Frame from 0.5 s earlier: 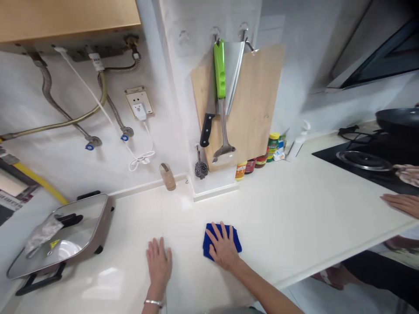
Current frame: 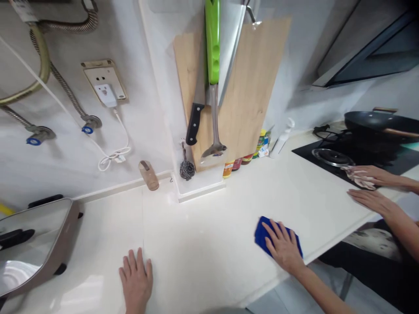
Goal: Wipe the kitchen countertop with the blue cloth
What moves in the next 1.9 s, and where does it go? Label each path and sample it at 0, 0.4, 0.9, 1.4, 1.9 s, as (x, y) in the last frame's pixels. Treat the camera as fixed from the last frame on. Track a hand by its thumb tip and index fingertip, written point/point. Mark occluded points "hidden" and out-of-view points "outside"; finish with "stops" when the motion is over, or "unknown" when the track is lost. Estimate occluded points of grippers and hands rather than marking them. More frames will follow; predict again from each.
blue cloth: (278, 239) (241, 205) (190, 245) (273, 262) (266, 256)
left hand: (146, 262)/(139, 250) (145, 264)/(140, 250) (145, 263)/(138, 251) (149, 259)/(141, 248) (134, 288)/(125, 278)
right hand: (266, 238)/(263, 223) (233, 202)/(237, 194) (183, 256)/(177, 237) (268, 269)/(256, 249) (257, 260)/(252, 239)

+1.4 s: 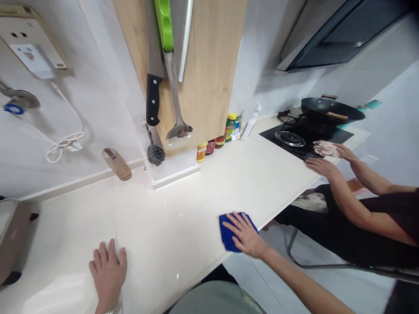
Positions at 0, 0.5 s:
left hand: (121, 250)/(112, 241) (106, 282)/(95, 274)
right hand: (234, 238)/(224, 223) (225, 233)/(221, 215)

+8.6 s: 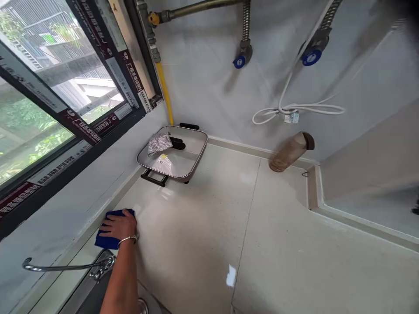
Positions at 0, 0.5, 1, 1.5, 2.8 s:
blue cloth: (115, 229) (176, 200) (272, 256) (182, 253) outside
left hand: (124, 211)/(109, 215) (189, 191)/(175, 186) (296, 279)/(287, 244) (196, 252)/(189, 232) (277, 284)/(266, 259)

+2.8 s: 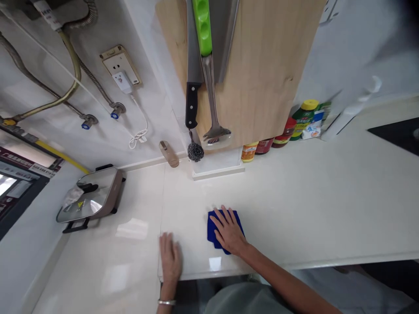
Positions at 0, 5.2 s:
blue cloth: (225, 229) (230, 208)
left hand: (175, 246)/(171, 235) (180, 230)/(173, 220)
right hand: (218, 231)/(211, 217) (217, 215)/(217, 198)

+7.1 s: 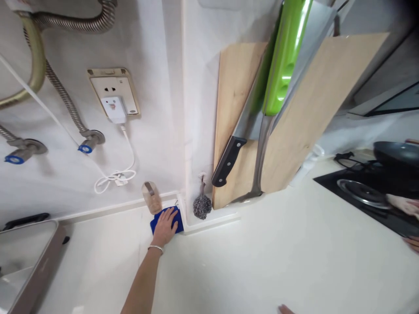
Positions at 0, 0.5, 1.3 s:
blue cloth: (166, 222) (174, 265) outside
left hand: (176, 222)/(177, 212) (187, 264)/(186, 246) outside

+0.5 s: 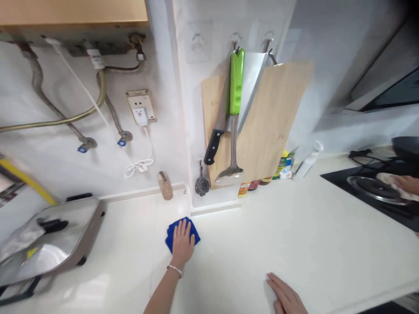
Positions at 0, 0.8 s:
blue cloth: (182, 235) outside
left hand: (192, 236)/(192, 223) outside

